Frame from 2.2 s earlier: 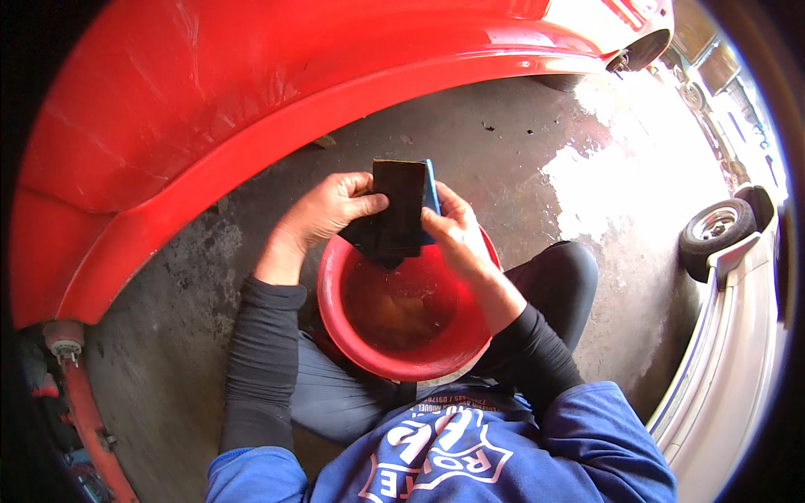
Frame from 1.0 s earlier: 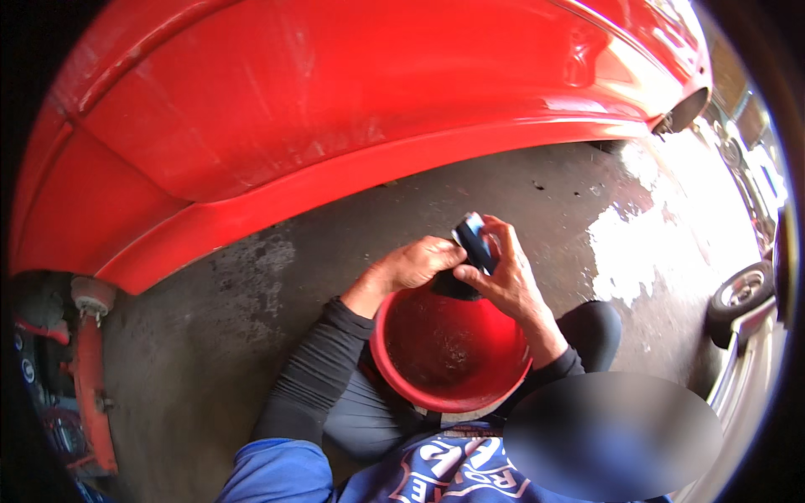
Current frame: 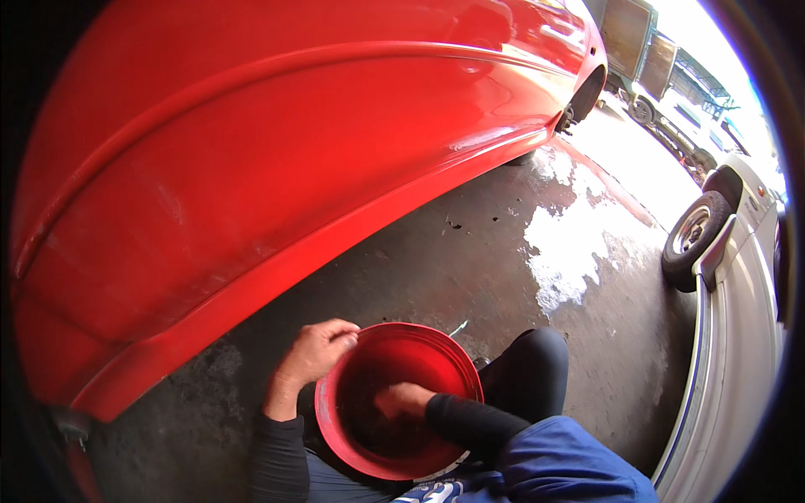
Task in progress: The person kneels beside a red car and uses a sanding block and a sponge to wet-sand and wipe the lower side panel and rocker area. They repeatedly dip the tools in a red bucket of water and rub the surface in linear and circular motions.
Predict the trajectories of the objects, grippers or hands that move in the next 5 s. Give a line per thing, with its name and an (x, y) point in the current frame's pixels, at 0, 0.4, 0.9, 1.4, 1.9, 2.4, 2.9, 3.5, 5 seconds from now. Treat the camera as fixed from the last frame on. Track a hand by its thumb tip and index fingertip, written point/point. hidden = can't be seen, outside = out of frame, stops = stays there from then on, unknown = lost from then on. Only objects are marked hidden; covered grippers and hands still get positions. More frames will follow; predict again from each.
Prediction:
blue sanding block with black sandpaper: (445, 230) (481, 136) (429, 131) (384, 119) (349, 114) (292, 132) (267, 163) (256, 116) (408, 173)
red plastic bucket: (399, 400) (398, 402) (387, 410) (385, 410) (384, 412) (384, 412) (384, 411) (390, 407) (376, 411)
left hand: (349, 336)/(350, 328) (357, 348)/(347, 342) (353, 360)/(343, 352) (350, 362)/(340, 353) (348, 363)/(340, 354) (348, 364)/(339, 354) (348, 364)/(339, 355) (353, 363)/(343, 352) (344, 358)/(337, 347)
right hand: (384, 414)/(378, 408) (469, 145)/(485, 128) (428, 152)/(434, 132) (392, 151)/(396, 127) (369, 147)/(370, 120) (334, 159)/(331, 130) (318, 179)/(305, 146) (298, 153)/(281, 120) (401, 169)/(421, 172)

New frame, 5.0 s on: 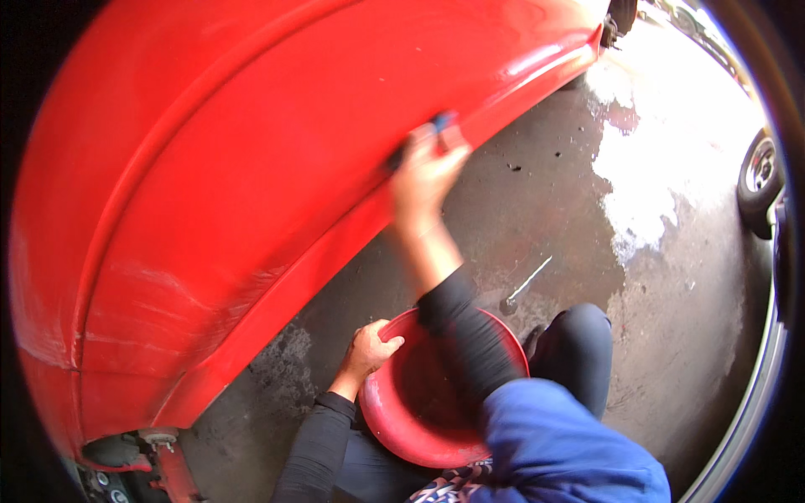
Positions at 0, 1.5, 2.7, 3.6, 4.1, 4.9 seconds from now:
blue sanding block with black sandpaper: (425, 135) (486, 91) (263, 207) (508, 33) (477, 9) (282, 165)
right hand: (414, 133)/(442, 128) (485, 86)/(488, 84) (306, 202)/(290, 168) (496, 33)/(510, 26) (469, 22)/(481, 4) (299, 185)/(293, 149)

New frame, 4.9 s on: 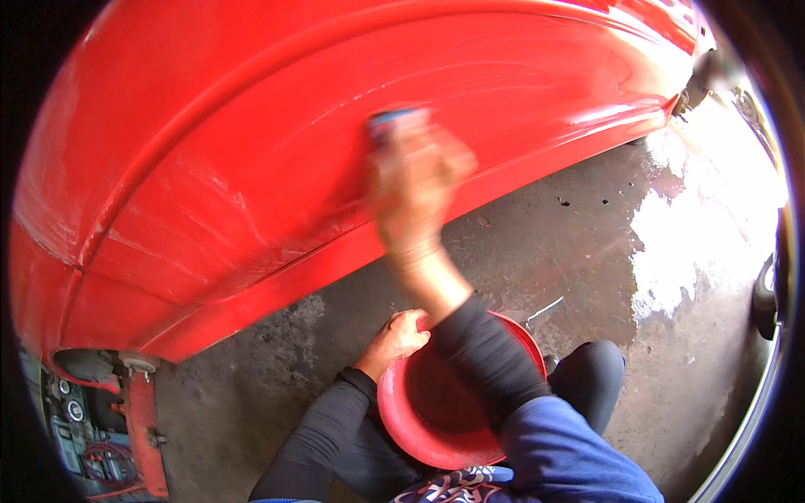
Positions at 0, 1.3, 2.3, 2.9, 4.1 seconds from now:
blue sanding block with black sandpaper: (394, 127) (459, 92) (378, 216) (389, 205) (455, 191)
right hand: (400, 151)/(414, 115) (466, 127)/(473, 103) (398, 201)/(421, 196) (398, 200)/(432, 186) (482, 174)/(480, 168)

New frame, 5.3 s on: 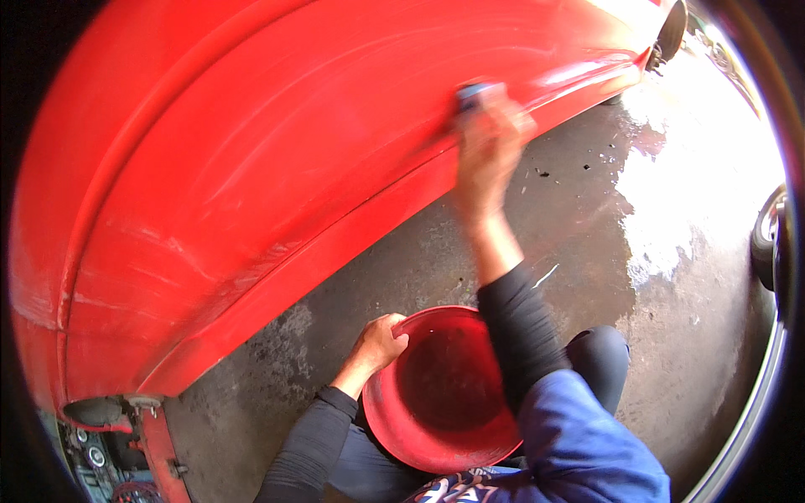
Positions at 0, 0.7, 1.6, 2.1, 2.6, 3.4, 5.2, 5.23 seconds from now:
blue sanding block with black sandpaper: (473, 101) (519, 35) (482, 200) (559, 163) (526, 169) (384, 152) (529, 94) (540, 90)
left hand: (403, 335)/(406, 321) (311, 309)/(306, 268) (408, 163)/(437, 94) (528, 91)/(556, 54) (347, 194)/(384, 150) (378, 358)/(372, 344) (391, 364)/(378, 353) (392, 363)/(379, 353)
right hand: (453, 134)/(465, 119) (510, 48)/(532, 31) (480, 196)/(488, 165) (563, 155)/(567, 138) (529, 158)/(534, 140) (371, 170)/(413, 141) (411, 173)/(421, 157) (428, 163)/(436, 150)

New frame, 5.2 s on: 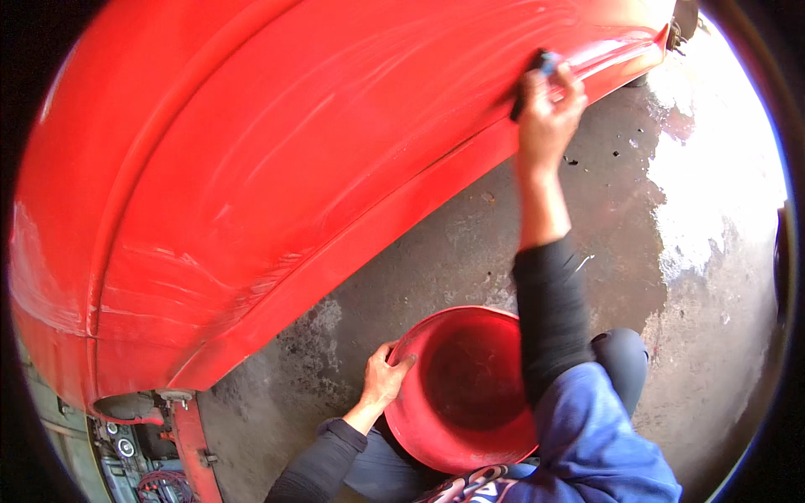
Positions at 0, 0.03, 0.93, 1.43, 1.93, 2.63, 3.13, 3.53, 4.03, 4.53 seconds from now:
blue sanding block with black sandpaper: (535, 75) (548, 70) (370, 139) (357, 180) (431, 119) (542, 29) (499, 96) (393, 183) (454, 134) (475, 107)
left hand: (413, 356)/(401, 344) (415, 355)/(403, 344) (413, 351)/(401, 337) (403, 352)/(394, 339) (405, 355)/(393, 341) (409, 354)/(396, 340) (407, 355)/(398, 340) (419, 352)/(403, 333) stops
right hand: (416, 168)/(425, 150) (434, 155)/(442, 141) (388, 169)/(389, 134) (354, 197)/(374, 171) (419, 129)/(461, 93) (536, 50)/(548, 41) (506, 91)/(506, 96) (409, 172)/(411, 179) (453, 133)/(464, 131) (462, 112)/(489, 99)

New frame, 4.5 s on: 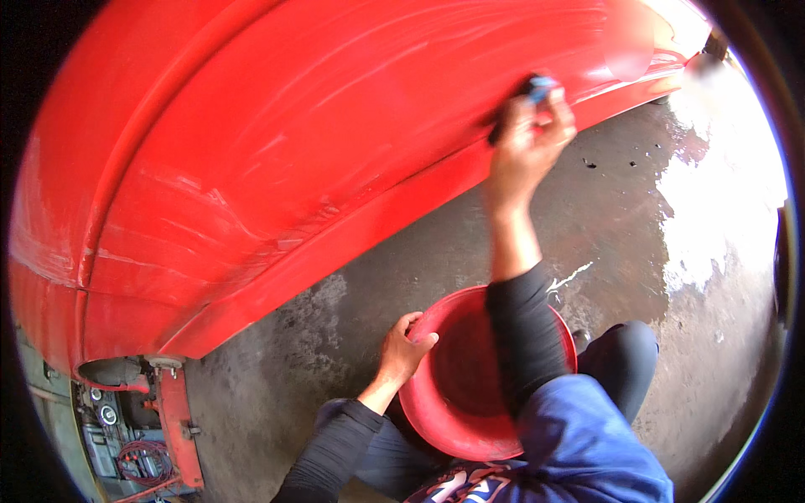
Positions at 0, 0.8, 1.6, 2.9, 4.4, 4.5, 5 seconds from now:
blue sanding block with black sandpaper: (531, 98) (329, 134) (615, 37) (286, 143) (602, 43) (546, 59) (601, 67)
right hand: (518, 100)/(545, 93) (368, 168)/(352, 121) (607, 39)/(623, 41) (314, 165)/(295, 111) (593, 45)/(612, 42) (525, 69)/(560, 51) (608, 63)/(611, 65)

